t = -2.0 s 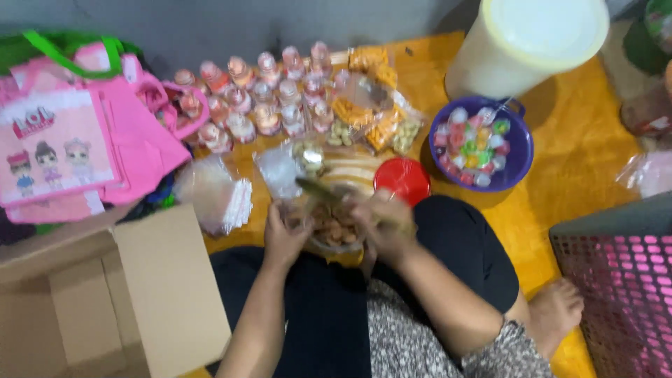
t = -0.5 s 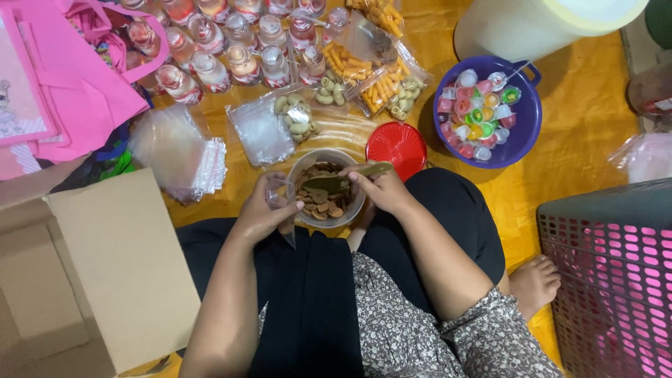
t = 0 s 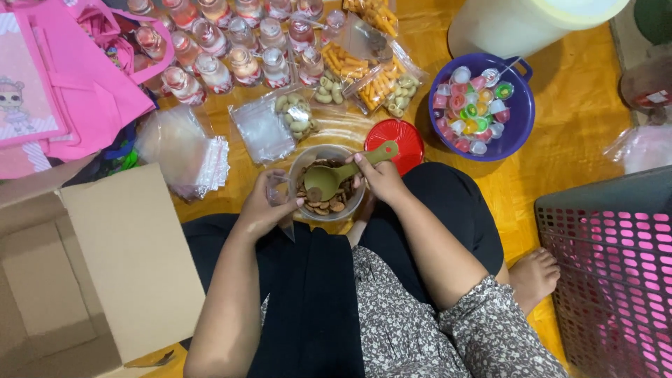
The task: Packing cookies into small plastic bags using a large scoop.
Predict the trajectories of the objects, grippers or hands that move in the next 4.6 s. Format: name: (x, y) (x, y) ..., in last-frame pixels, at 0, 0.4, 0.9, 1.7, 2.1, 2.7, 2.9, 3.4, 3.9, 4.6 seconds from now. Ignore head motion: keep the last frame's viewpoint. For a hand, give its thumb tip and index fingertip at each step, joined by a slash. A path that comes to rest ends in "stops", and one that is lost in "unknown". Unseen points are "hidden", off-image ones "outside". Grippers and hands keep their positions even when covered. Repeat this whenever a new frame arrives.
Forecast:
olive green scoop: (344, 172) (355, 159) (332, 168) (339, 157) (350, 150) (359, 141) (362, 142) (369, 139) (451, 116) (485, 117)
small clear plastic bag: (279, 194) (273, 182) (278, 180) (307, 188) (315, 180) (333, 179) (339, 179) (336, 177) (355, 112) (383, 45)
left hand: (305, 201)/(284, 174) (296, 191)/(271, 167) (302, 191)/(273, 168) (319, 196)/(298, 177) (300, 185)/(304, 179) (318, 180)/(315, 173) (330, 180)/(329, 175) (311, 173)/(322, 176) (331, 93)/(333, 88) (367, 62)/(367, 67)
right hand: (357, 155)/(347, 160) (378, 142)/(363, 151) (343, 182)/(328, 165) (323, 183)/(340, 175) (343, 181)/(355, 173) (350, 176)/(363, 163) (352, 175)/(363, 161) (352, 175)/(368, 165) (430, 137)/(442, 134) (467, 134)/(478, 130)

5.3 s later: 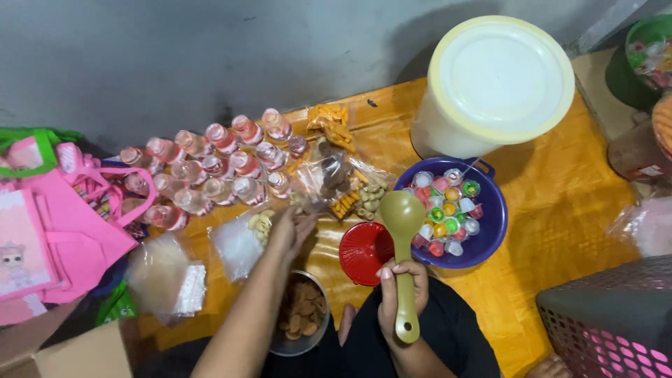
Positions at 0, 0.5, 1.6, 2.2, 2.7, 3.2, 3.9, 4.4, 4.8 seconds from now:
olive green scoop: (403, 252) (371, 257) (345, 267) (303, 327) (278, 368) (268, 359) outside (320, 320) (309, 315)
small clear plastic bag: hidden hidden (236, 250) outside outside outside outside (210, 342) (223, 335)
left hand: (293, 205)/(301, 206) (253, 269)/(251, 255) (242, 262)/(230, 277) outside/(229, 365) outside outside/(265, 365) outside (230, 341)/(216, 316) (242, 335)/(231, 311)
right hand: (385, 273)/(394, 270) (359, 275)/(364, 268) (326, 291)/(330, 294) (290, 375)/(307, 362) outside outside outside (329, 331)/(328, 315) (318, 326)/(311, 318)

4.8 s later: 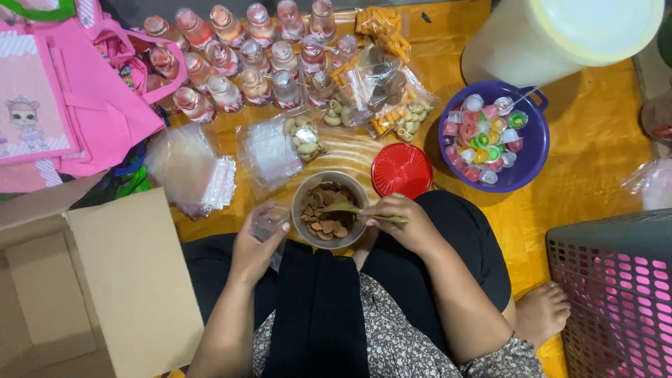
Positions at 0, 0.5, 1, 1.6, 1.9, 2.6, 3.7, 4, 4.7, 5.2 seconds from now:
olive green scoop: (359, 212) (360, 199) (357, 199) (358, 205) (358, 194) (360, 191) (356, 197) (352, 200) (366, 202) (378, 192)
small clear plastic bag: (269, 226) (275, 226) (281, 227) (282, 226) (274, 223) (285, 232) (288, 233) (287, 233) (289, 234) (293, 231)
left hand: (290, 226)/(274, 206) (299, 233)/(278, 204) (302, 234)/(282, 207) (303, 234)/(285, 207) (296, 228)/(279, 206) (313, 232)/(296, 212) (310, 237)/(299, 214) (311, 236)/(299, 214) (312, 238)/(300, 215) (310, 244)/(291, 210)
right hand: (368, 222)/(361, 214) (368, 188)/(370, 202) (367, 196)/(363, 193) (367, 203)/(362, 200) (357, 208)/(354, 198) (367, 194)/(361, 188) (370, 185)/(364, 186) (360, 201)/(355, 196) (370, 205)/(366, 200) (400, 182)/(389, 186)

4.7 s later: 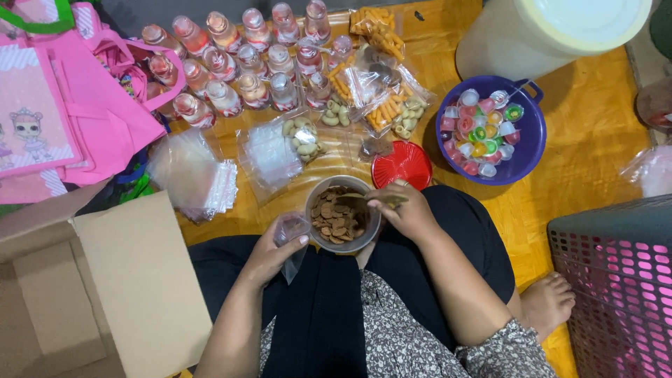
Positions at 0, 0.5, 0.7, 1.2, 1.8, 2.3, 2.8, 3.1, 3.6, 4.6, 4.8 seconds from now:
olive green scoop: (368, 200) (380, 189) (379, 202) (374, 203) (358, 198) (369, 192) (360, 193) (372, 192) (355, 200) (375, 198) (376, 197)
small clear plastic bag: (293, 234) (297, 231) (299, 230) (294, 226) (310, 238) (305, 234) (301, 233) (301, 231) (299, 233) (296, 230) (298, 228)
left hand: (316, 237)/(304, 215) (314, 243)/(294, 211) (318, 241)/(292, 210) (320, 237)/(292, 210) (328, 254)/(312, 218) (325, 250)/(309, 217) (317, 246)/(300, 215) (305, 250)/(295, 215) (314, 245)/(297, 212) (318, 235)/(301, 218) (319, 236)/(302, 216)
right hand: (372, 202)/(368, 197) (401, 178)/(390, 183) (399, 197)/(386, 194) (374, 210)/(371, 202) (363, 205)/(360, 199) (378, 184)/(375, 186) (374, 179)/(371, 188) (386, 178)/(383, 191) (375, 185)/(371, 185) (379, 203)/(374, 195) (380, 202)/(378, 196)

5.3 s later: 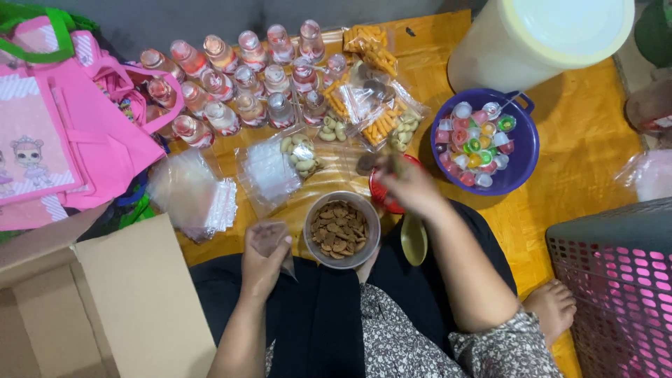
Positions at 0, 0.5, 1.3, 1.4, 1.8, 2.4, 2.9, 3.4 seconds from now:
olive green scoop: (410, 223) (374, 213) (369, 237) (371, 238) (398, 189) (346, 202) (353, 199) (347, 199)
small clear plastic bag: (271, 242) (242, 239) (252, 241) (262, 241) (269, 241) (271, 241) (273, 243) (278, 242)
round clear tub of cookies: (341, 230) (317, 217) (318, 222) (320, 219) stops
left hand: (299, 231)/(275, 219) (262, 229)/(240, 221) (267, 239)/(250, 224) (284, 237)/(264, 225) (297, 236)/(277, 222) (297, 236)/(277, 223) (299, 241)/(278, 226) (302, 246)/(281, 225)
right hand: (377, 176)/(380, 163) (349, 201)/(350, 187) (353, 214)/(351, 205) (351, 212)/(352, 211) (426, 162)/(400, 171) (353, 194)/(345, 195) (371, 180)/(361, 187) (360, 191)/(352, 195)

